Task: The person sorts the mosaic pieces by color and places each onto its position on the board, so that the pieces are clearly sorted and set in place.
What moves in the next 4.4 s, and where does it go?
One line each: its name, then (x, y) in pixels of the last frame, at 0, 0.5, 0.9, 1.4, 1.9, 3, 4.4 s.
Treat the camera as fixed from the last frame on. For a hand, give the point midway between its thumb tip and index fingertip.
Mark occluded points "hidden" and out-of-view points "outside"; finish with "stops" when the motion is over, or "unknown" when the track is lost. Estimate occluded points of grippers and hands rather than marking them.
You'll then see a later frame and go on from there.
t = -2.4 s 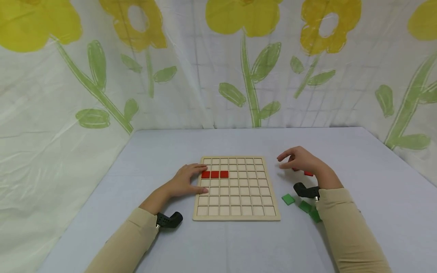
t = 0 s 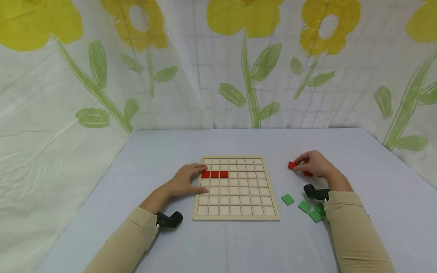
red square tile: (292, 165) (284, 165) (278, 163) (267, 165) (261, 163) (243, 167) (233, 171)
right hand: (291, 167) (284, 167) (277, 166) (266, 166) (260, 165) (241, 168) (231, 173)

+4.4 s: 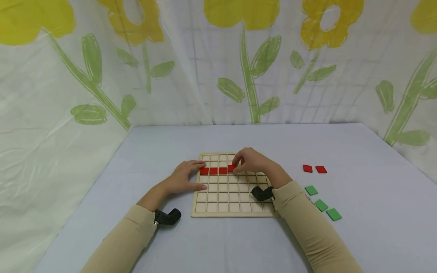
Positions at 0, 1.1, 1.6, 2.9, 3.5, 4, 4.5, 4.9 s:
right hand: (230, 170) (234, 168) (246, 164) (290, 159) (302, 163) (305, 169) stops

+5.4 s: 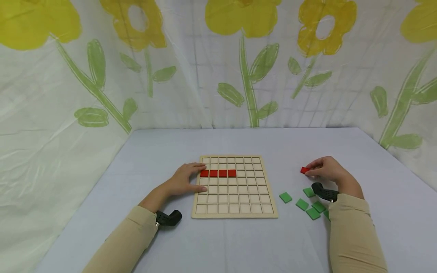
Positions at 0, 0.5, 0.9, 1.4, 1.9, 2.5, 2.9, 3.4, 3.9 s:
red square tile: (305, 171) (303, 168) (302, 166) (293, 161) (285, 162) (274, 160) (268, 159) (255, 163) (247, 169)
right hand: (303, 172) (303, 170) (300, 168) (292, 164) (284, 165) (273, 162) (267, 162) (253, 166) (244, 171)

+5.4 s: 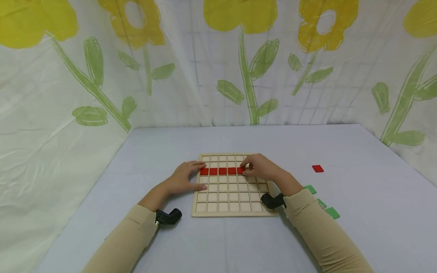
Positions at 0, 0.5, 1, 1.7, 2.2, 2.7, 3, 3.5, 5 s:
right hand: (239, 171) (242, 168) (257, 157) (282, 150) (298, 148) (311, 154) (314, 160) (315, 168) (314, 169)

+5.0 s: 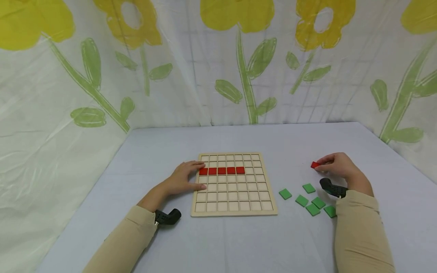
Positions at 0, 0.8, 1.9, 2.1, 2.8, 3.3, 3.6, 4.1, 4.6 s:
red square tile: (315, 165) (305, 157) (267, 155) (263, 155) (253, 161) (249, 165) (249, 168) stops
right hand: (313, 167) (303, 160) (265, 158) (262, 159) (251, 163) (247, 167) stops

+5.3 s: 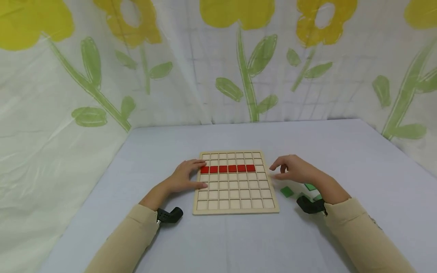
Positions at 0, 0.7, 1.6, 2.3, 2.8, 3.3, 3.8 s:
green square tile: (287, 192) (287, 192) (283, 189) (282, 185) (280, 183) (269, 180) (253, 174)
right hand: (270, 175) (283, 189) (284, 191) (283, 187) (281, 186) (269, 182) (254, 176)

